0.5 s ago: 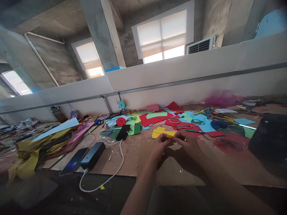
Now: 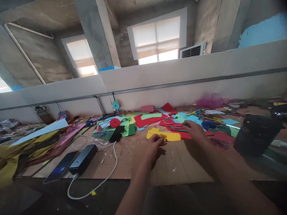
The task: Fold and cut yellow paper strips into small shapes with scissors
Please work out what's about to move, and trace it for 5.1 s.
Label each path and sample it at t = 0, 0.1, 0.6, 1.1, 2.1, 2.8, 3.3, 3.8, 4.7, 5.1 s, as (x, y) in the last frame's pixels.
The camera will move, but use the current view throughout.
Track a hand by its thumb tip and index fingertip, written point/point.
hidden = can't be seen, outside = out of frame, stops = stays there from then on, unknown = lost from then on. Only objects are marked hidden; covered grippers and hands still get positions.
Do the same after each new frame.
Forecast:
scissors: (178, 128) (178, 128) hidden hidden (174, 121) (173, 137) (173, 139) stops
left hand: (165, 138)/(161, 139) (166, 139)/(161, 139) (168, 140)/(166, 142) (166, 138)/(164, 141) (164, 138)/(163, 138) stops
right hand: (182, 126)/(182, 127) (181, 125)/(183, 127) (163, 138)/(165, 138) (169, 127)/(169, 130) (176, 126)/(174, 125) (174, 139)/(172, 140) (173, 141)/(171, 140) stops

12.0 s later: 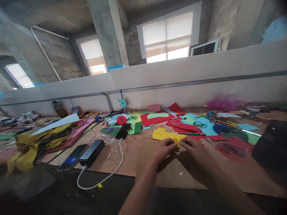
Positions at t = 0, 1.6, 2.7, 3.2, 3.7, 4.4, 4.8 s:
small folded yellow paper piece: (177, 142) (148, 138) (139, 139) stops
scissors: (184, 142) (185, 145) (203, 148) stops
long yellow paper strip: (174, 136) (174, 136) (169, 138) (165, 138) (166, 138) (171, 129) (160, 130)
left hand: (178, 144)/(175, 145) (149, 139)/(150, 142) (168, 137)/(167, 137) (164, 134)/(165, 134) (164, 132)/(164, 131) (161, 127)/(163, 131) (173, 133)/(175, 134)

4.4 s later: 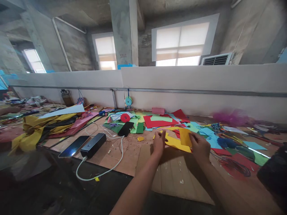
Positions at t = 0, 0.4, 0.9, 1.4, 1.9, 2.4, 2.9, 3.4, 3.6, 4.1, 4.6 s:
long yellow paper strip: (178, 134) (167, 133) (167, 134) (167, 134) (166, 133) (167, 133) (169, 135) (167, 134) stops
left hand: (165, 131)/(166, 135) (177, 139)/(178, 140) (168, 133)/(168, 132) (170, 135)/(169, 133) (171, 136)/(171, 135) (174, 137)/(178, 138) (176, 142)/(177, 141) (172, 137)/(173, 135) stops
right hand: (191, 134)/(188, 132) (177, 141)/(175, 139) (181, 137)/(180, 136) (183, 136)/(182, 139) (178, 143)/(177, 142) (179, 138)/(181, 141) (180, 138)/(183, 143) (181, 138)/(182, 139) (182, 137)/(183, 137) (182, 137)/(182, 139) (180, 138)/(182, 140)

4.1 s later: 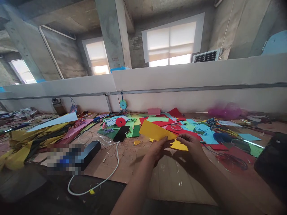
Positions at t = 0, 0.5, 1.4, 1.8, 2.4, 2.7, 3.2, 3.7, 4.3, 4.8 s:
long yellow paper strip: (162, 134) (162, 134) (162, 134) (164, 135) (167, 139) (168, 137) (167, 136) (175, 132) (175, 132) (180, 139)
left hand: (168, 137)/(170, 136) (167, 137)/(169, 137) (170, 139)/(171, 139) (169, 139)/(170, 139) (171, 139)/(172, 139) (174, 141)/(173, 142) (164, 135)/(164, 138) (171, 140)/(172, 142) (167, 134)/(168, 140) (174, 142)/(172, 145)
right hand: (177, 137)/(178, 139) (176, 138)/(178, 140) (176, 138)/(179, 142) (175, 140)/(178, 142) (175, 139)/(178, 142) (173, 142)/(174, 145) (176, 138)/(180, 144) (175, 142)/(175, 141) (174, 142)/(173, 140) (176, 141)/(175, 139)

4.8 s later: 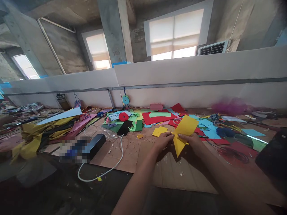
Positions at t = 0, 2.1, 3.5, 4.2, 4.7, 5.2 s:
long yellow paper strip: (183, 133) (176, 133) (184, 130) stops
left hand: (176, 135)/(174, 139) (169, 131)/(169, 136) (174, 132)/(174, 138) (176, 133)/(174, 140) (175, 133)/(172, 140) (173, 131)/(172, 137)

